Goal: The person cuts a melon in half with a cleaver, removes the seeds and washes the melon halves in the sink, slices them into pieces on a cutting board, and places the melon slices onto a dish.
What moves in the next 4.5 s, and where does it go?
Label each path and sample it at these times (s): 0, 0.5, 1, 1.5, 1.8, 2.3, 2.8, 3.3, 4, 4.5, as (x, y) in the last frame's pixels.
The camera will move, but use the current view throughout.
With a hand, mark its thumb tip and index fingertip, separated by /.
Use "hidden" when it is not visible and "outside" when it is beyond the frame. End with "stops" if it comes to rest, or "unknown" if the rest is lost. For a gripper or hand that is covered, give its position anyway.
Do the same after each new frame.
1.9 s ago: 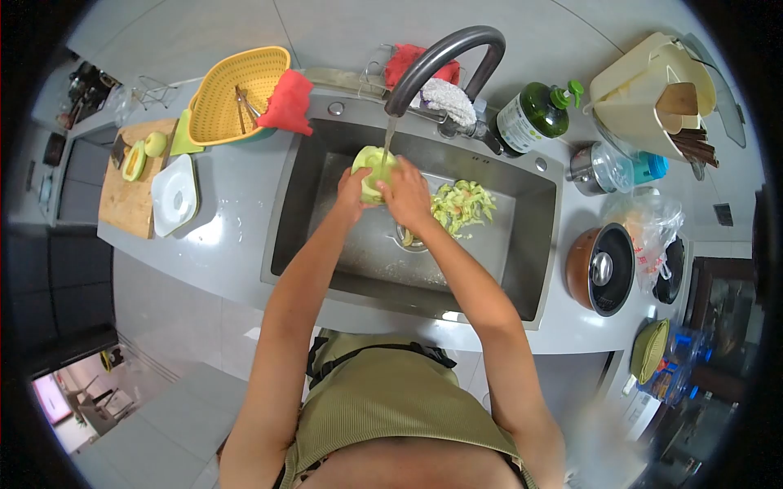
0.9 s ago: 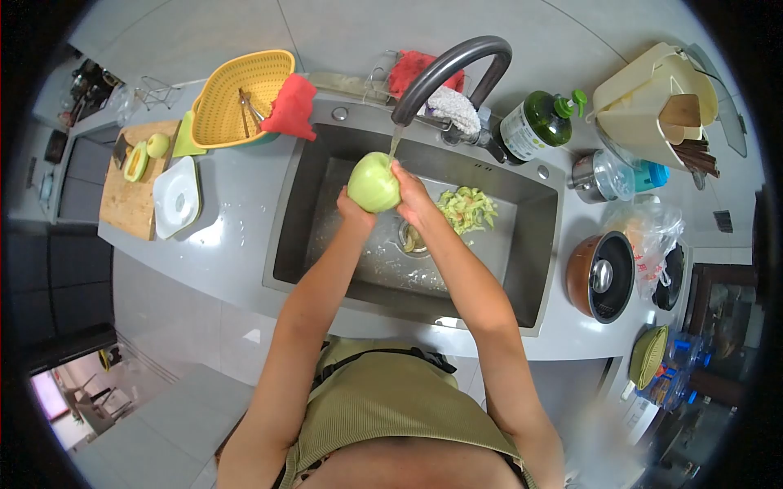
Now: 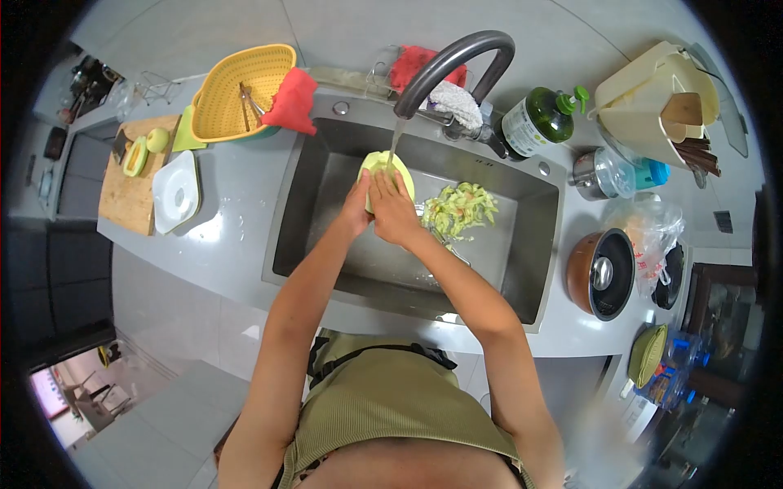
peeled green melon half: (387, 175) (383, 178) (390, 187) (386, 201) (384, 189) (376, 183) (381, 173) (378, 180) (390, 166) (380, 190)
left hand: (363, 170)/(377, 173) (358, 168)/(375, 172) (378, 203)/(374, 189) (381, 211)/(378, 193) (376, 200)/(368, 176) (375, 201)/(368, 189) (374, 192)/(366, 179) (372, 188)/(370, 196) (392, 172)/(371, 151) (371, 179)/(369, 173)
right hand: (380, 208)/(372, 180) (372, 216)/(369, 183) (375, 218)/(364, 189) (391, 183)/(400, 160) (392, 196)/(394, 183) (399, 196)/(400, 176) (388, 184)/(401, 179) (396, 180)/(407, 171) (383, 172)/(372, 177) (395, 192)/(409, 186)

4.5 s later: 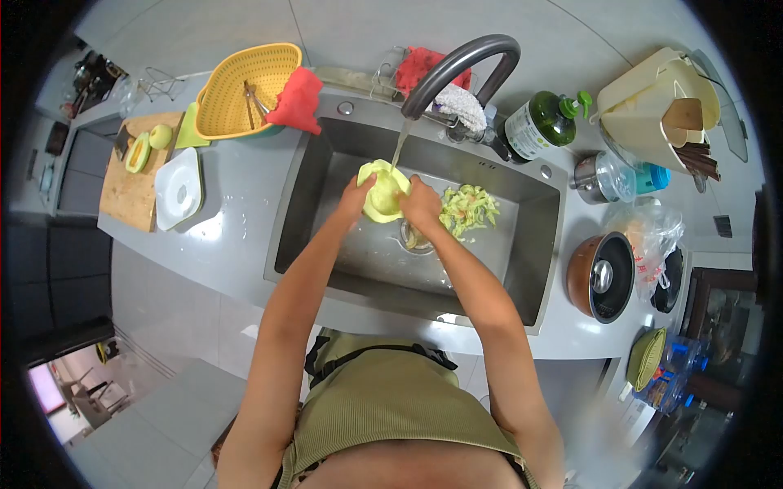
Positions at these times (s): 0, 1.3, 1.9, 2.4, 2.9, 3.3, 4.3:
peeled green melon half: (383, 191) (381, 199) (384, 174) (400, 174) (391, 180) (379, 180) (388, 189)
left hand: (375, 179)/(373, 173) (370, 190)/(374, 187) (353, 161)/(374, 155) (373, 162)/(390, 169) (371, 179)/(376, 181) (367, 185)/(368, 178) (382, 199)/(379, 184)
right hand: (399, 192)/(412, 187) (388, 230)/(386, 217) (408, 157)/(388, 159) (386, 199)/(389, 196) (379, 208)/(378, 188) (372, 207)/(371, 190) (399, 190)/(405, 172)

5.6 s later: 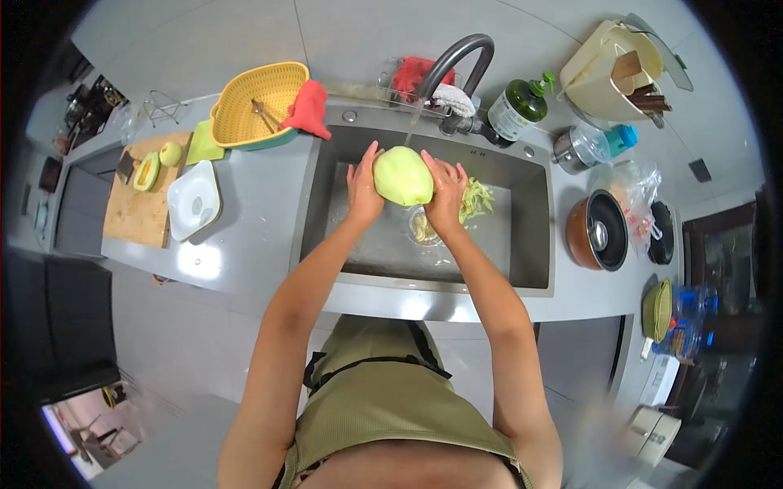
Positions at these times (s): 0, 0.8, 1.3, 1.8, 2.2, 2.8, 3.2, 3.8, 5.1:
peeled green melon half: (403, 176) (336, 165) (142, 193) (114, 208) stops
peeled green melon half: (147, 171) (147, 171) (147, 171) (147, 171) (147, 171) (146, 171) (138, 174) (358, 209) (397, 179)
left hand: (387, 179)/(376, 143) (321, 176)/(303, 158) (132, 210)/(126, 210) (108, 221)/(104, 222) (103, 220)/(96, 220) (139, 180)/(139, 177) (128, 183)/(129, 180) (334, 190)/(367, 196) (383, 170)/(386, 166)
right hand: (421, 188)/(425, 153) (346, 171)/(357, 149) (141, 198)/(143, 180) (110, 209)/(113, 197) (112, 206)/(116, 195) (146, 177)/(150, 158) (143, 178)/(144, 156) (379, 218)/(384, 195) (416, 211)/(405, 198)

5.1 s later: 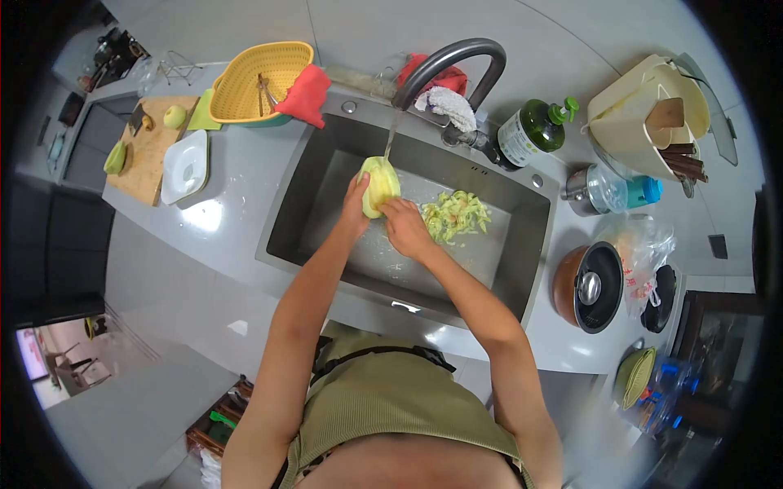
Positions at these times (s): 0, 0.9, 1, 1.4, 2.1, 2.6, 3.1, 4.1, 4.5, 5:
left hand: (364, 173)/(372, 168) (363, 167)/(375, 167) (361, 165)/(374, 166) (366, 169)/(381, 172) (383, 207)/(381, 187) (380, 199)/(378, 177) (367, 186)/(368, 175) (347, 163)/(361, 166) (376, 178)/(370, 160) (361, 168)/(358, 174)
right hand: (389, 224)/(380, 206) (376, 206)/(379, 193) (369, 208)/(369, 197) (394, 185)/(399, 176) (386, 177)/(402, 176) (395, 170)/(407, 161) (385, 171)/(390, 164) (390, 154)/(381, 162) (384, 178)/(391, 162) (375, 175)/(385, 163)

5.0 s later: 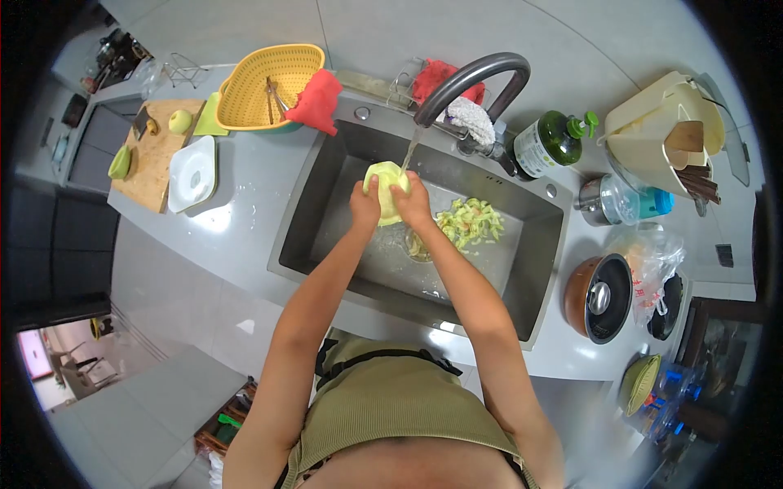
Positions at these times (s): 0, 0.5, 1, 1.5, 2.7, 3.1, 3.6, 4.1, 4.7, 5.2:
peeled green melon half: (385, 191) (398, 186) (463, 190) (451, 194) (396, 225) (412, 239) (407, 233) (377, 227) (379, 222) (374, 219)
left hand: (376, 178)/(372, 184) (393, 199)/(385, 177) (450, 211)/(449, 183) (432, 210)/(438, 179) (386, 231)/(387, 211) (404, 243)/(398, 236) (398, 236)/(391, 230) (370, 234)/(363, 227) (371, 229)/(367, 221) (364, 228)/(356, 214)
right hand: (390, 186)/(400, 173) (403, 182)/(411, 164) (472, 186)/(513, 174) (459, 201)/(478, 180) (404, 233)/(412, 215) (448, 256)/(450, 248) (453, 250)/(452, 243) (421, 253)/(421, 248) (421, 234)/(423, 236) (395, 222)/(402, 201)

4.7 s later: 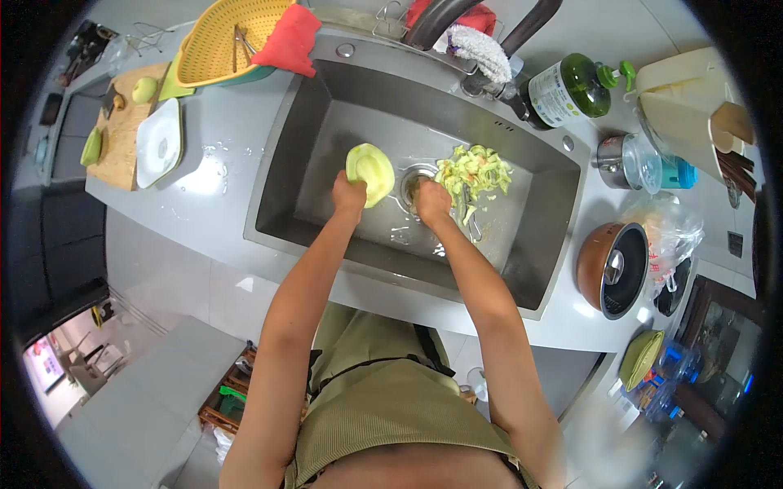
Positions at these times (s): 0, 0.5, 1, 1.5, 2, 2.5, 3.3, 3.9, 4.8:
peeled green melon half: (369, 174) (363, 171) (167, 172) (104, 184) (107, 141) (108, 133) stops
cleaver with wooden handle: (111, 100) (111, 100) (111, 100) (111, 100) (111, 100) (110, 102) (114, 92) (122, 100) (113, 121)
left hand: (361, 182)/(356, 173) (351, 182)/(342, 165) (163, 182)/(145, 171) (101, 195)/(102, 188) (106, 149)/(106, 145) (104, 140)/(105, 135) (104, 138)/(106, 132) stops
right hand: (419, 186)/(421, 188) (388, 174)/(396, 149) (172, 172)/(175, 155) (106, 180)/(115, 170) (104, 141)/(114, 133) (105, 111)/(108, 103) (105, 102)/(101, 96) (106, 125)/(112, 116) (99, 144)/(103, 140)

